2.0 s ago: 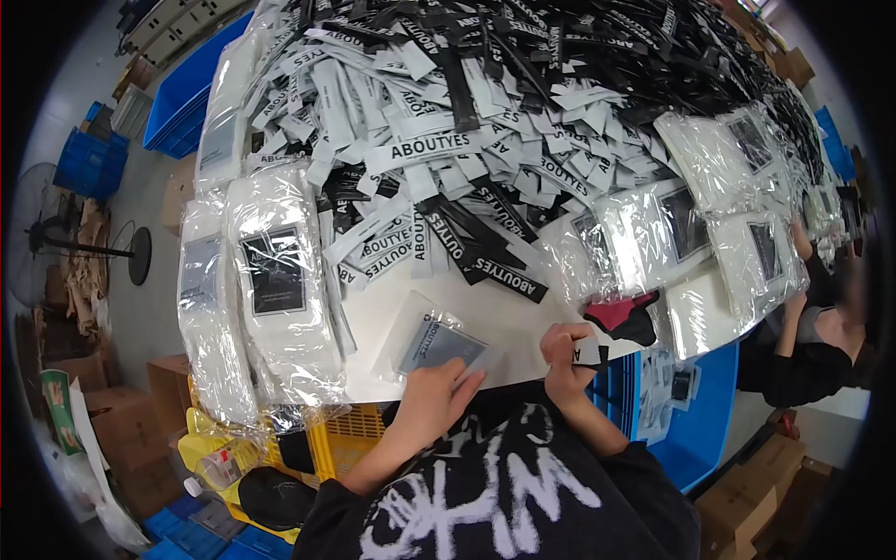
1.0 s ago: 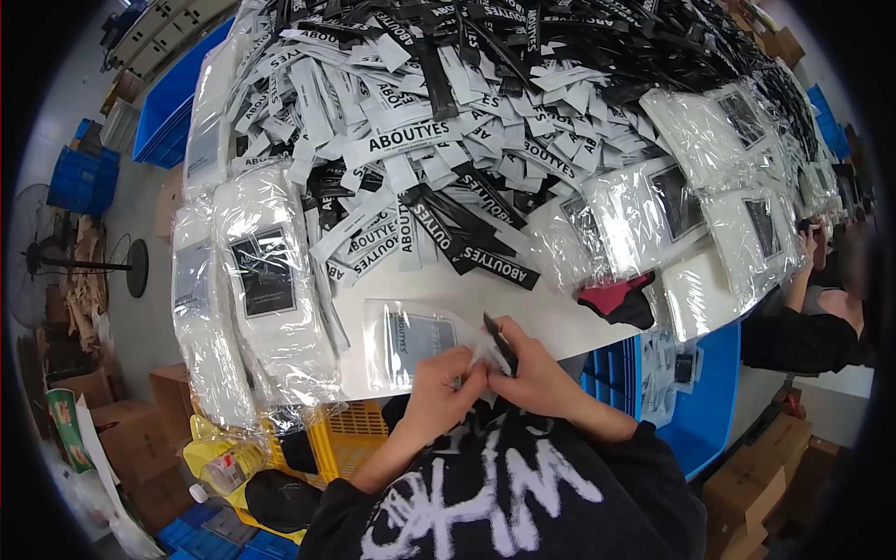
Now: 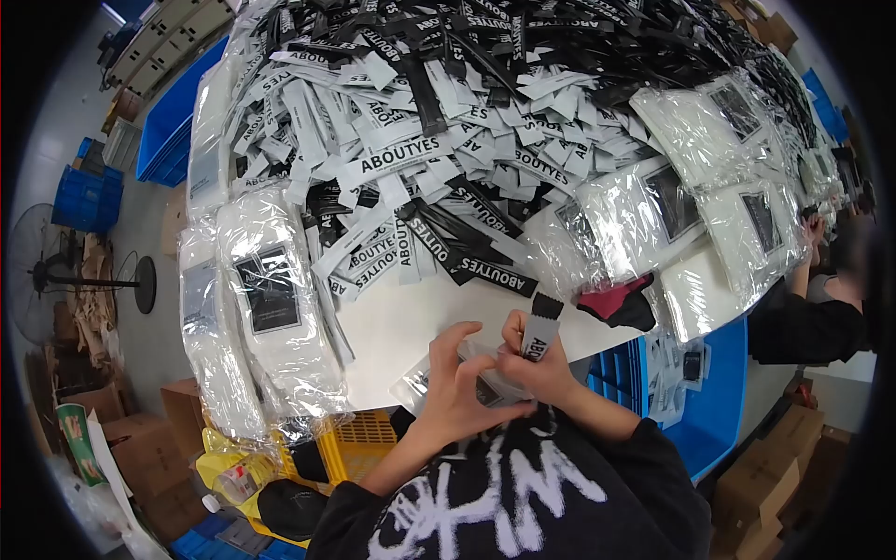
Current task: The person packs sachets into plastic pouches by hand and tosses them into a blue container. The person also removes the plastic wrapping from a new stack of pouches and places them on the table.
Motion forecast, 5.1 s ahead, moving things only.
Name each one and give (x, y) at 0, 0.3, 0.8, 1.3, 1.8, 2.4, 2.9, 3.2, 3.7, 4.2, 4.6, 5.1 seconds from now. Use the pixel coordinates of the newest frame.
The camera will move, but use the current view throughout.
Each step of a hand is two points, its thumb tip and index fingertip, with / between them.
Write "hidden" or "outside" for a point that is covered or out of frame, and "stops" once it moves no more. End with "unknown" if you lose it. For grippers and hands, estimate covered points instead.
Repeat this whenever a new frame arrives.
frosted pouch with grey label: (455, 381) (447, 383) (457, 382) (476, 395) (478, 385) (648, 384) hidden hidden hidden hidden hidden hidden
black and white sachet pair: (540, 328) (552, 326) (517, 356) hidden hidden hidden hidden hidden hidden hidden hidden hidden
stack of black-label pouches: (749, 235) (749, 235) (749, 235) (749, 235) (749, 235) (749, 235) (749, 235) (749, 235) (791, 283) (460, 341) (448, 358) (455, 360)
clear plastic wrapping: (749, 235) (749, 235) (749, 235) (749, 235) (749, 235) (749, 235) (749, 235) (749, 235) (789, 278) (465, 307) (446, 323) (445, 321)
left hand: (517, 394)/(490, 364) (510, 389)/(475, 358) (518, 386)/(482, 345) (462, 373)/(463, 367) (482, 379)/(479, 372) (482, 402)/(493, 372) unknown
right hand: (497, 360)/(516, 348) (529, 326)/(527, 315) (504, 345)/(482, 337) (518, 385)/(503, 378) (499, 385)/(485, 375) (656, 398)/(651, 373) (735, 315)/(732, 303) (790, 248)/(768, 285) (786, 325)/(772, 356) (586, 310)/(597, 284) (436, 213)/(432, 186) (605, 471)/(614, 451)

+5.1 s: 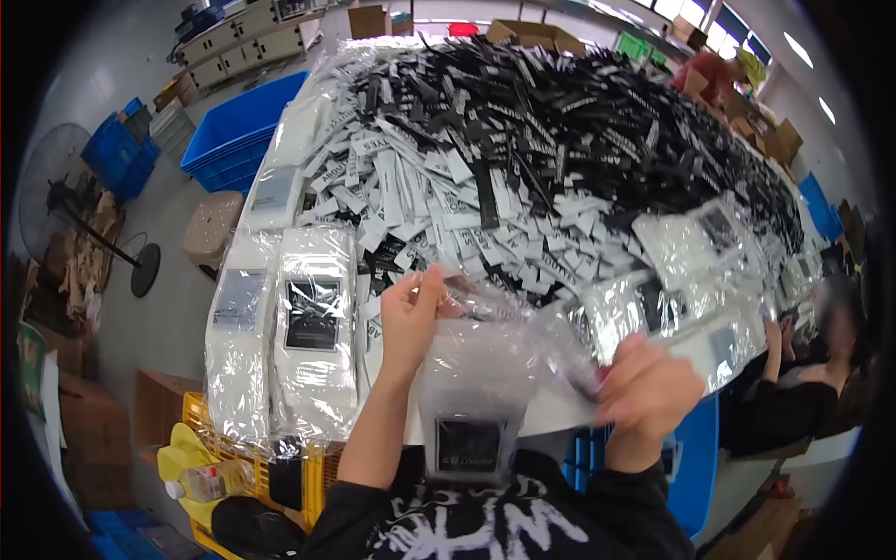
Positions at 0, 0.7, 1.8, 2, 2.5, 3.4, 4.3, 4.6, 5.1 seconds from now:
stack of black-label pouches: (476, 399) (494, 392) (485, 374) (465, 372) (494, 378) (485, 386) (478, 403) (582, 414) (489, 320)
clear plastic wrapping: (487, 357) (508, 371) (496, 355) (478, 357) (501, 362) (492, 373) (470, 387) (469, 423) (493, 474)
left hand: (435, 268)/(443, 300) (489, 364)/(477, 348) (461, 399)/(450, 385) (440, 401)/(432, 382) (454, 409)/(449, 391) (432, 404)/(443, 392) (389, 369)/(419, 374) (412, 389)/(436, 399) (472, 502)/(497, 488)
right hand: (611, 414)/(613, 415) (505, 396)/(532, 392) (538, 408)/(549, 410) (529, 421)/(538, 422) (509, 430)/(507, 372) (527, 416)/(511, 376) (484, 450)/(490, 403) (576, 419)/(590, 378) (525, 375)/(523, 338)

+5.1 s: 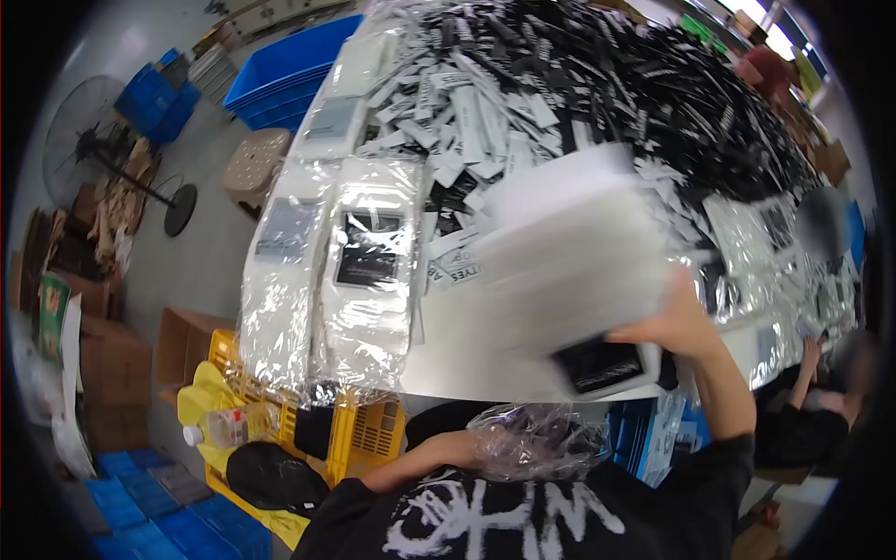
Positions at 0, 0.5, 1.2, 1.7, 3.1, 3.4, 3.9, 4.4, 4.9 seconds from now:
stack of black-label pouches: (571, 273) (523, 338) (523, 338) (523, 338) (523, 334) (516, 318) (505, 312) stops
clear plastic wrapping: (535, 440) (505, 438) (624, 519) outside hidden hidden hidden hidden hidden
black and white sachet pair: hidden hidden hidden hidden hidden (566, 247) (590, 261) hidden hidden
left hand: (512, 467)/(538, 455) (497, 464)/(520, 446) (602, 506)/(625, 517) (624, 507)/(644, 502) (540, 382)/(549, 340) (535, 385)/(561, 343) (547, 369)/(566, 322) (560, 359)/(563, 316) (561, 359)/(563, 315)
right hand: (610, 336)/(610, 295) (502, 336)/(502, 293) (648, 523)/(645, 476) outside (575, 246)/(576, 226) (582, 263)/(578, 243) (607, 269)/(604, 259) (549, 424)/(557, 414) (522, 381)/(525, 365)

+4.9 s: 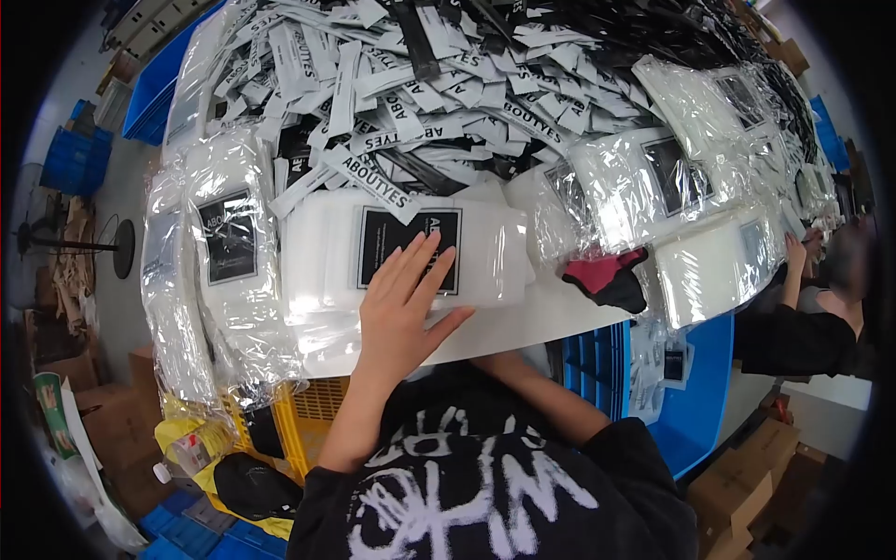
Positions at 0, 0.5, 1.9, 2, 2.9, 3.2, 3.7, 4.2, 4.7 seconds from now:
black and white sachet pair: hidden hidden (379, 175) (552, 234) (515, 356) (463, 333) (495, 325) (549, 283) (537, 318)
frosted pouch with black label: (409, 252) (409, 252) (409, 252) (409, 252) (419, 297) (403, 309) (366, 329) (400, 349) (426, 359)
left hand: (467, 306)/(450, 250) (463, 307)/(450, 252) (465, 305)/(443, 262) (464, 305)/(442, 257) (468, 374)/(458, 332) (435, 334)/(428, 312) (462, 384)/(409, 345) (501, 357)/(441, 259) (431, 346)/(408, 281)
right hand: (454, 328)/(455, 308) (518, 344)/(520, 322) (381, 196)/(383, 173) (484, 231)/(481, 220) (480, 349)/(485, 344) (450, 344)/(442, 275) (442, 335)/(456, 327) (524, 285)/(508, 274) (477, 335)/(466, 299)

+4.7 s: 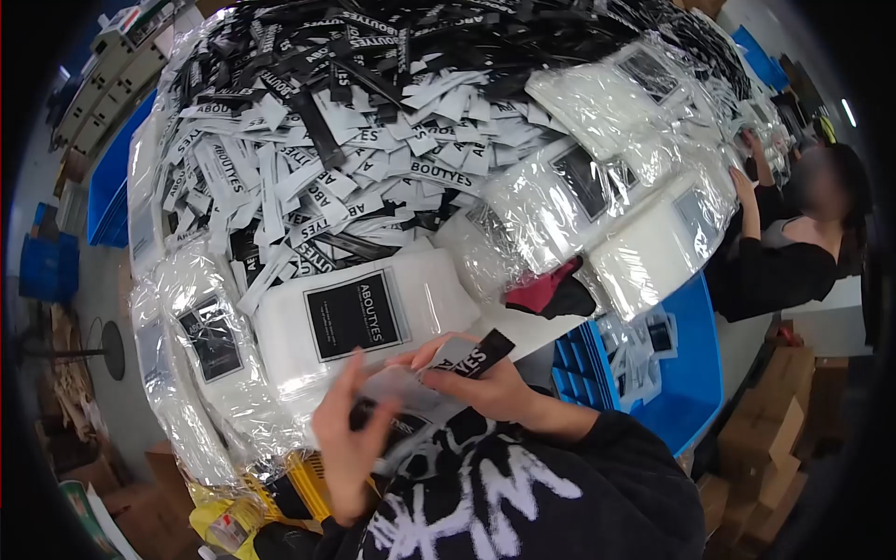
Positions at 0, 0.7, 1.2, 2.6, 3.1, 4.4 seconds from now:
frosted pouch with black label: (398, 409) (439, 421) (425, 402) hidden hidden hidden
black and white sachet pair: hidden hidden hidden (374, 245) (530, 348) (450, 408)
frosted pouch with black label: (357, 315) (357, 315) (357, 315) (357, 315) (369, 305) (390, 375)
left hand: (397, 399)/(361, 352) (414, 407)/(411, 401) (425, 384)/(421, 380) (423, 350)/(391, 308) (352, 333)/(356, 327) (409, 396)/(395, 380)
right hand: (425, 385)/(409, 358) (452, 392)/(438, 377) (452, 388)/(441, 380) (371, 238)/(363, 226) (500, 335)/(498, 345) (447, 388)/(415, 346)

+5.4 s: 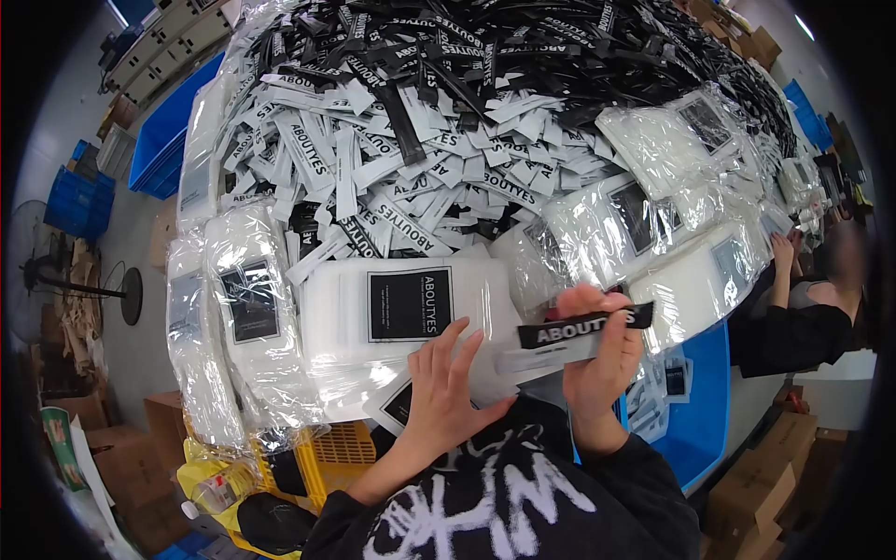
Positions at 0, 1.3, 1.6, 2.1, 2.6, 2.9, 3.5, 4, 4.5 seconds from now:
frosted pouch with black label: (437, 392) (473, 403) (510, 392) hidden hidden hidden hidden hidden hidden
black and white sachet pair: (400, 126) (400, 126) (400, 126) (400, 126) (393, 108) (404, 122) (419, 129) (544, 358) (564, 329)
frosted pouch with black label: (410, 304) (410, 304) (410, 304) (410, 304) (410, 304) (410, 304) (410, 304) (422, 303) (437, 328)
left hand: (507, 395)/(482, 332) (467, 388)/(464, 383) (501, 377)/(506, 374) outside unknown
right hand: (616, 316)/(593, 307) (496, 396)/(485, 384) (523, 381)/(518, 370) (600, 391)/(585, 353) (393, 126)/(400, 93) (401, 128)/(401, 112) (401, 131)/(401, 123) (521, 346)/(520, 344) (550, 325)/(536, 350)

